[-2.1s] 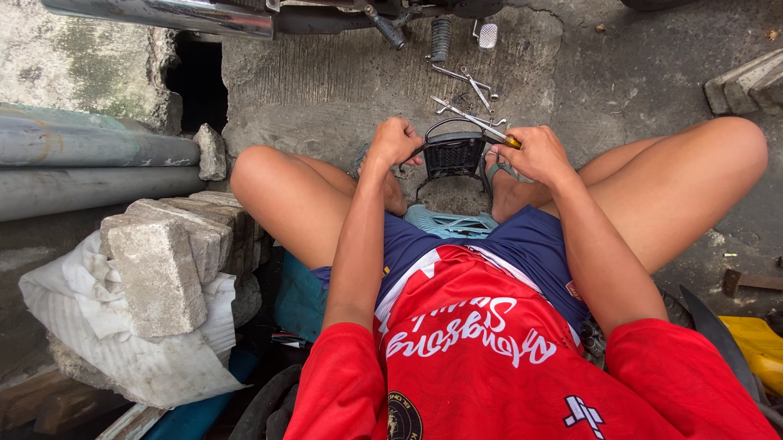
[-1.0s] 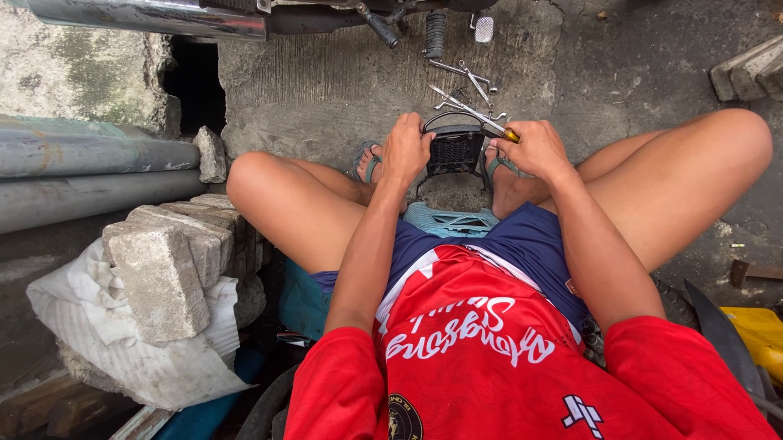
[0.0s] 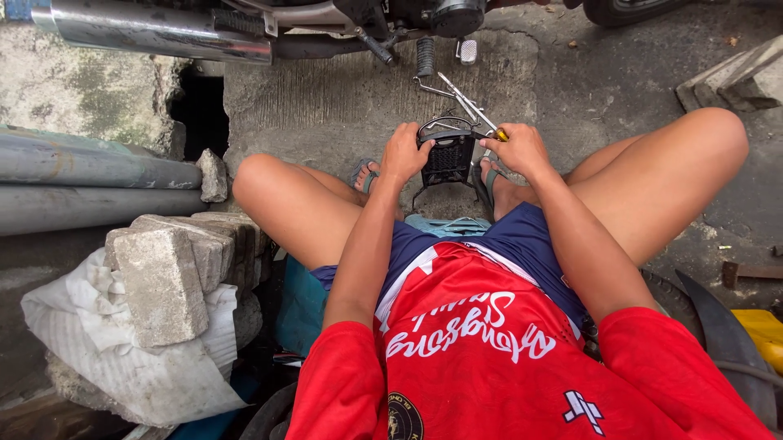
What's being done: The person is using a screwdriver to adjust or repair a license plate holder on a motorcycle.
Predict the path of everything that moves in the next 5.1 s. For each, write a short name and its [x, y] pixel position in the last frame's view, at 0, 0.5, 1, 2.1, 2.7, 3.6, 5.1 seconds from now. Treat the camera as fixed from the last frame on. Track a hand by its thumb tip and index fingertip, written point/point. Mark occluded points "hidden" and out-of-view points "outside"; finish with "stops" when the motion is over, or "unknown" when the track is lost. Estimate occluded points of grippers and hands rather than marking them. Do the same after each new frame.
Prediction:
black perforated holder with metal brackets: [448, 159] [446, 169] [437, 163] [439, 123] [448, 109] stops
yellow-handled screwdriver: [482, 115] [490, 124] [473, 111] [476, 158] [473, 130] [478, 111] hidden
left hand: [433, 145]/[419, 137] [433, 156]/[419, 152] [415, 160]/[408, 150] [407, 127]/[415, 119] [414, 119]/[422, 112] stops
right hand: [483, 145]/[496, 145] [481, 154]/[495, 153] [467, 144]/[482, 146] [476, 158]/[479, 168] [470, 137]/[469, 138] [473, 121]/[475, 125] [466, 126]/[470, 121]

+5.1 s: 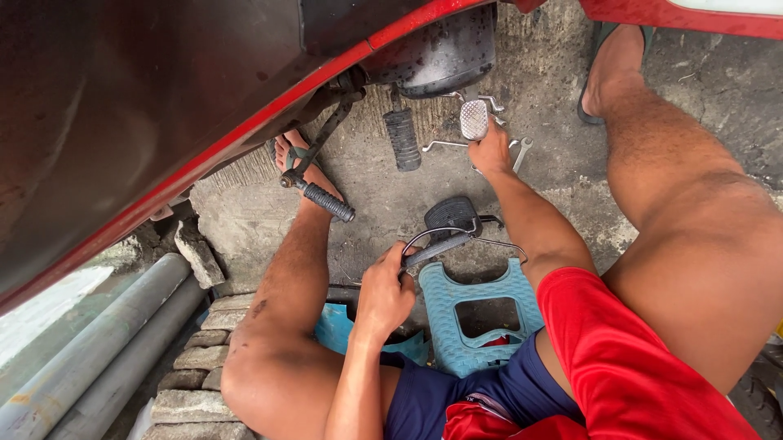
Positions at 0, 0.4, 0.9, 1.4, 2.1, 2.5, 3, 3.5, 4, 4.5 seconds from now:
black perforated holder with metal brackets: [448, 231] [447, 226] [444, 225] [443, 226] [445, 226] [445, 227] [446, 223] [442, 240] [444, 277] [449, 293]
yellow-handled screwdriver: hidden hidden hidden [479, 160] hidden hidden [485, 156] [489, 178] [495, 210] [640, 249]
left hand: [402, 276]/[414, 256] [401, 273]/[413, 254] [400, 275]/[411, 255] [399, 274]/[412, 252] [399, 273]/[409, 250] [398, 275]/[408, 252] [399, 274]/[409, 250] [403, 279]/[408, 257] [421, 279]/[415, 268] [404, 295]/[396, 269]
right hand: [476, 142]/[481, 130] [473, 143]/[478, 136] [460, 140]/[473, 139] [465, 128]/[473, 123] [454, 131]/[459, 124] [451, 137]/[461, 132] [447, 136]/[453, 134] [465, 144]/[473, 140] [501, 201]/[518, 190] [589, 259]/[604, 248]

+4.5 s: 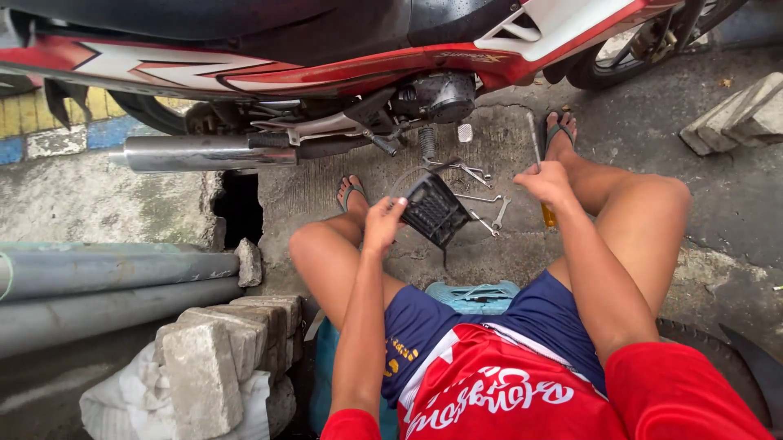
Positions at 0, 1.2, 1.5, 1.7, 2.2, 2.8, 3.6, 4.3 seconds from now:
black perforated holder with metal brackets: [434, 210] [431, 143] [386, 145] [363, 150] [397, 120] [554, 158] [458, 169] [479, 171]
yellow-handled screwdriver: [540, 167] [764, 240] [726, 224] [709, 198] [753, 231] [587, 238] [433, 191] [480, 169]
small black fastener clip: hidden [699, 219] [680, 199] [657, 183] [700, 206] [543, 254] hidden hidden
left hand: [404, 199]/[399, 200] [336, 198]/[347, 178] [306, 211]/[318, 188] [290, 223]/[301, 199] [318, 194]/[332, 172] [422, 205]/[433, 185] [407, 218]/[406, 202] [418, 220]/[414, 207]
right hand: [515, 179]/[524, 180] [698, 227]/[710, 236] [681, 208]/[690, 217] [660, 193]/[669, 203] [700, 217]/[710, 217] [523, 260]/[529, 256] [424, 216]/[415, 213] [466, 200]/[453, 190]

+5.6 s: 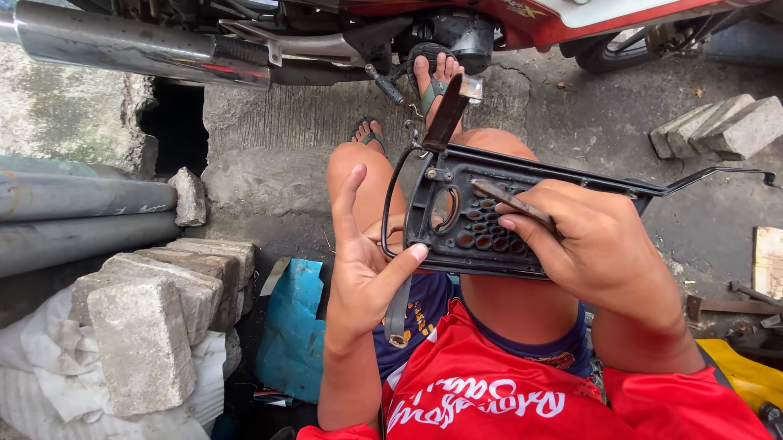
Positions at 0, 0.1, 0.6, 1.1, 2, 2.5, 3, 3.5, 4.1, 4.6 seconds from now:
black perforated holder with metal brackets: [514, 220] [514, 220] [518, 213] [512, 222] [480, 217] [493, 205] [491, 208] [495, 212] [504, 209] [510, 208]
yellow-handled screwdriver: [536, 214] [526, 213] [521, 204] [561, 165] [460, 236] [439, 227] [431, 229] [434, 244] [437, 243] [441, 245]
left hand: [421, 248]/[364, 172] [423, 249]/[383, 194] [429, 250]/[431, 240] [421, 249]/[419, 241] [394, 259]/[392, 249] [393, 257]/[400, 241] [391, 260]/[398, 244] [398, 258]/[408, 243] [404, 256]/[413, 238] [410, 253]/[419, 233]
right hand: [507, 218]/[508, 206] [506, 221]/[508, 208] [508, 223]/[514, 210] [548, 197]/[529, 192] [425, 260]/[421, 251] [425, 255]/[420, 249] [416, 259]/[415, 248] [421, 263]/[414, 249] [416, 258]/[426, 250] [430, 255]/[425, 247]

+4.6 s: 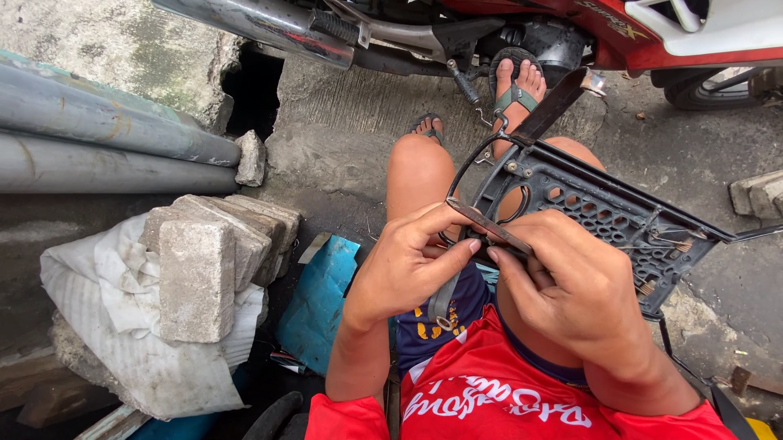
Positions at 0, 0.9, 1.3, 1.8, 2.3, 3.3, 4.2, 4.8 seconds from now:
black perforated holder with metal brackets: [592, 218] [594, 220] [596, 222] [598, 229] [602, 236] [619, 378] [729, 439] [579, 261]
yellow-handled screwdriver: [511, 240] [512, 232] [509, 234] [506, 229] [506, 227] [484, 363] outside [452, 303]
left hand: [474, 243]/[487, 226] [474, 244]/[487, 229] [477, 244]/[487, 231] [478, 245]/[489, 232] [476, 244]/[487, 234] [468, 334]/[474, 319] [531, 396]/[536, 384] [452, 279]/[451, 268]
right hand: [497, 247]/[494, 239] [484, 247]/[501, 241] [494, 248]/[500, 243] [498, 250]/[503, 245] [492, 252]/[505, 247] [492, 383]/[499, 377] outside/[580, 433] [477, 301]/[480, 307]

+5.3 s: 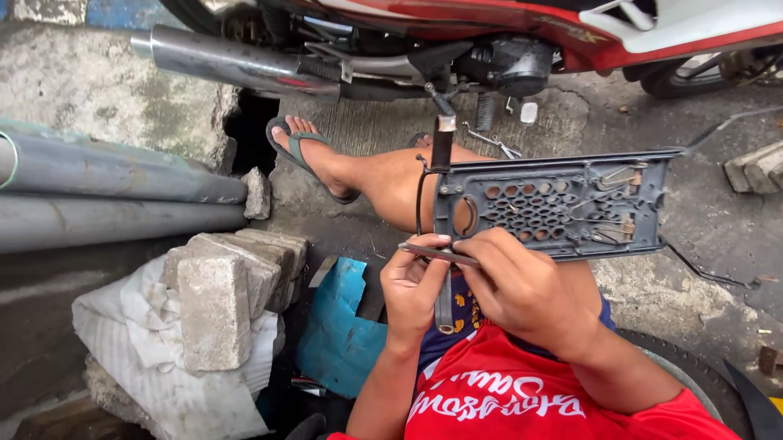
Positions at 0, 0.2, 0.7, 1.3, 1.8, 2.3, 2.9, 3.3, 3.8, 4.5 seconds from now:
black perforated holder with metal brackets: [551, 208] [546, 205] [553, 206] [562, 209] [565, 204] [571, 190] stops
yellow-handled screwdriver: [462, 259] [466, 243] [475, 235] [482, 233] [502, 222] [529, 221] [535, 217] [535, 217] [531, 218] [528, 220]
small black fastener clip: hidden hidden hidden [467, 244] [479, 240] [498, 228] stops
left hand: [447, 251]/[445, 238] [447, 247]/[445, 234] [454, 244]/[457, 231] [458, 250]/[464, 235] [469, 244]/[475, 230] [486, 233]/[497, 216] stops
right hand: [459, 254]/[454, 249] [459, 244]/[453, 241] [470, 248]/[470, 243] [474, 252]/[477, 246] [488, 246]/[489, 237] [508, 229]/[504, 227] [509, 226]/[511, 226] [512, 229]/[512, 228] [509, 231]/[510, 228] [509, 227]/[505, 228]

